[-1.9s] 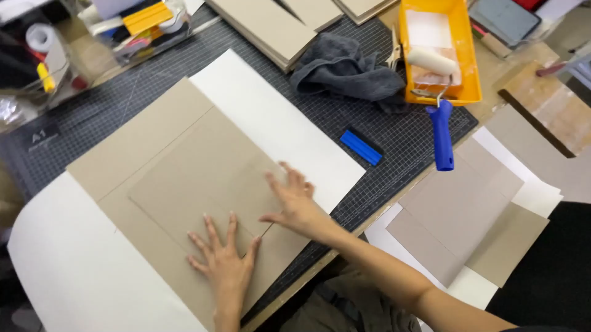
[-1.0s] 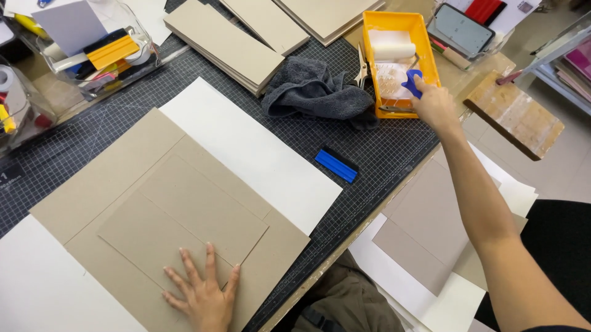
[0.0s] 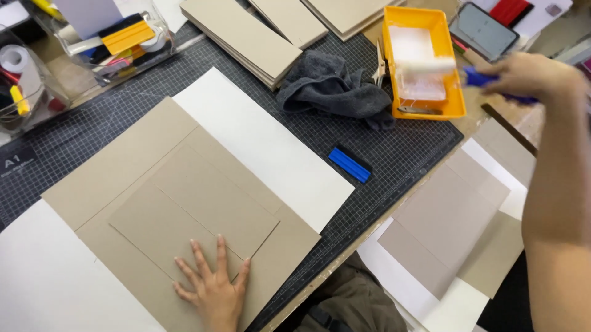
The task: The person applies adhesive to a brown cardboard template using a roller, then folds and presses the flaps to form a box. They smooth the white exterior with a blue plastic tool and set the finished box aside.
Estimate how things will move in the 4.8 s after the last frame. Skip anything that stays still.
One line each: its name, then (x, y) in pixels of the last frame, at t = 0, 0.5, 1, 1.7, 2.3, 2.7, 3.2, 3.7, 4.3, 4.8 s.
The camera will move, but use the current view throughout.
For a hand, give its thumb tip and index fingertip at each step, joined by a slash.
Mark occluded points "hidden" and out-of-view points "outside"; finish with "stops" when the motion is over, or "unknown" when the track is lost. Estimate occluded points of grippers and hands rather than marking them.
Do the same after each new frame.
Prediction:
blue-handled paint roller: (469, 76) (444, 74) (432, 66) (132, 240) (142, 277) (110, 277) (127, 287) (228, 302) (229, 255) (255, 247)
white sheet with brown cardboard template: (174, 221) (172, 228) (182, 231) stops
left hand: (249, 262)/(218, 235) (256, 250)/(225, 230) (255, 245)/(226, 229) (266, 265)/(255, 251) (267, 270)/(257, 253) (263, 275)/(257, 255) (269, 272)/(261, 252) (174, 296)/(190, 275) (173, 205)/(188, 208) (180, 204)/(193, 194)
right hand: (476, 94)/(470, 77) (459, 90)/(453, 74) (447, 106)/(440, 88) (197, 241)/(178, 217) (199, 270)/(184, 242) (177, 273)/(157, 250) (191, 282)/(168, 258) (282, 316)/(255, 291) (281, 269)/(258, 242) (304, 265)/(281, 242)

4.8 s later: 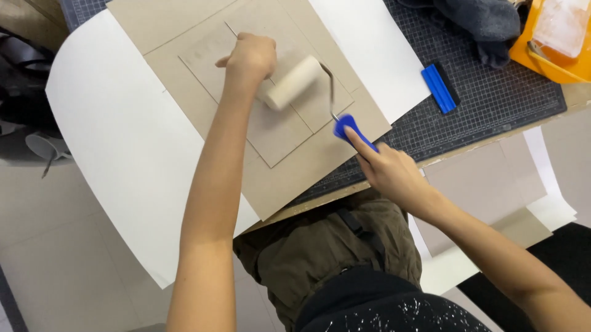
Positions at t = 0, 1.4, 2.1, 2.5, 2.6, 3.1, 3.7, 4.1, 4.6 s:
blue-handled paint roller: (339, 121) (337, 83) (286, 31) (384, 143) (376, 150) (223, 39) (343, 180) (583, 47) (561, 43)
left hand: (254, 63)/(264, 62) (266, 82)/(264, 67) (309, 133)/(306, 113) (258, 171)/(267, 151) (259, 171)/(267, 151) (260, 179)/(264, 147) (227, 195)/(225, 151) (250, 181)/(259, 139) (264, 154)/(271, 126)
right hand: (364, 166)/(353, 134) (358, 124)/(341, 92) (315, 70)/(295, 37) (413, 182)/(396, 145) (408, 189)/(388, 150) (254, 68)/(236, 40) (380, 221)/(363, 183) (560, 81)/(590, 51) (324, 50)/(318, 38)

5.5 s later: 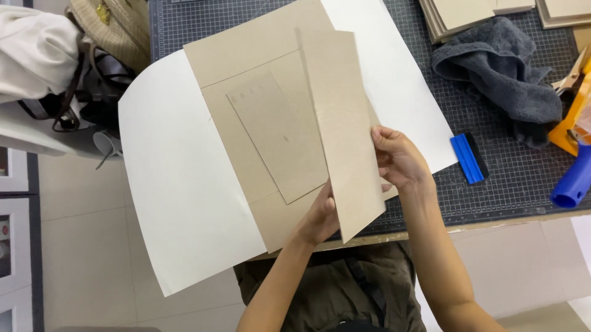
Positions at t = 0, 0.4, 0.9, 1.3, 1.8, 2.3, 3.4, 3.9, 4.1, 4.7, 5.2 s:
brown cardboard strip: (344, 134) (382, 124) (390, 164) (417, 76) (392, 60) (388, 62) (387, 70) stops
left hand: (337, 200)/(356, 151) (345, 216)/(353, 151) (308, 191)/(369, 148) (322, 82)/(343, 52) (340, 68)/(343, 46) (339, 70)/(346, 44) (338, 72)/(342, 43) (339, 71)/(344, 43) (349, 58)/(345, 49) (353, 47)/(338, 34) (351, 48)/(338, 34)
right hand: (370, 128)/(365, 137) (407, 136)/(389, 137) (415, 205)/(405, 164) (406, 149)/(427, 107) (381, 124)/(401, 94) (379, 125)/(399, 96) (381, 128)/(397, 96) (381, 132)/(396, 98) stops

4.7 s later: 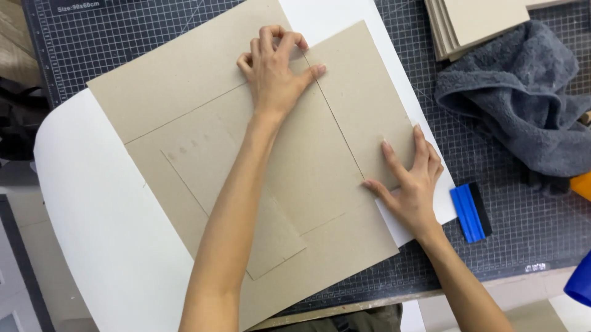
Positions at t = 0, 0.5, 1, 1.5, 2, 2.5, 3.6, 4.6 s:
brown cardboard strip: (211, 175) (211, 175) (211, 175) (211, 175) (211, 175) (247, 225) (132, 254) outside
left hand: (326, 70)/(304, 52) (323, 70)/(304, 52) (328, 77)/(303, 41) (341, 116)/(327, 39) (268, 210)/(236, 182) (179, 288)/(234, 249) (193, 321)/(130, 309) outside
right hand: (364, 182)/(381, 145) (364, 181)/(381, 146) (364, 183)/(379, 150) (365, 182)/(341, 128) (312, 177)/(308, 153) (238, 283)/(266, 197) (206, 198)/(168, 181) outside

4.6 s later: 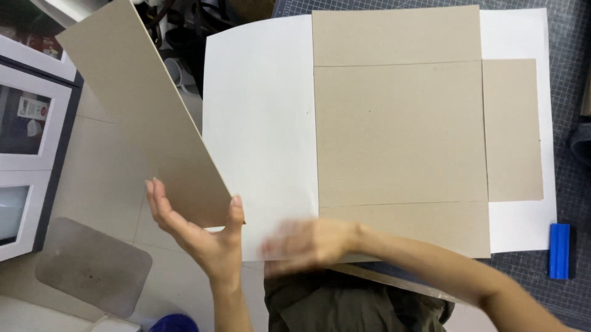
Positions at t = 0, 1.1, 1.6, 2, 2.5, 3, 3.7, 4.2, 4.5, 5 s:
brown cardboard strip: (152, 115) (180, 126) (208, 122) (283, 128) (288, 132) stops
left hand: (235, 197)/(160, 185) (250, 208)/(176, 190) (263, 198)/(193, 172) (310, 184)/(270, 149) (314, 188)/(276, 158) (316, 189)/(279, 160) (318, 183)/(279, 162) (313, 184)/(286, 165) (312, 158)/(289, 133) (308, 66)/(295, 40)
right hand: (296, 246)/(269, 241) (293, 159)/(298, 130) (318, 133)/(327, 142) (314, 98)/(314, 71) (308, 104)/(306, 78) (309, 103)/(307, 79) (309, 97)/(308, 79) (308, 95)/(307, 76) (314, 94)/(314, 74) (489, 69)/(509, 50)

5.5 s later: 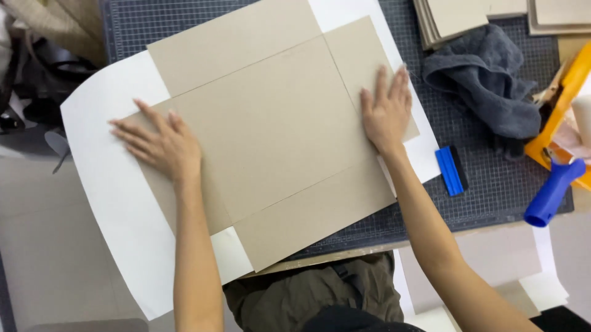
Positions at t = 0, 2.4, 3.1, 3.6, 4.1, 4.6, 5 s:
white sheet with brown cardboard template: (272, 136) (277, 108) (264, 126) stops
blue plastic squeegee: (452, 171) (452, 171) (374, 149) (364, 155) (348, 112) (364, 76) (387, 94)
left hand: (174, 117)/(138, 105) (222, 7)/outside (320, 91)/(306, 70) (319, 95)/(308, 74) (320, 95)/(311, 76) (323, 96)/(315, 77) (328, 98)/(318, 79)
right hand: (365, 91)/(384, 69) (496, 11)/(473, 12) (377, 151)/(377, 128) (360, 151)/(358, 133) (355, 111)/(345, 93) (365, 87)/(361, 65) (383, 102)/(380, 82)

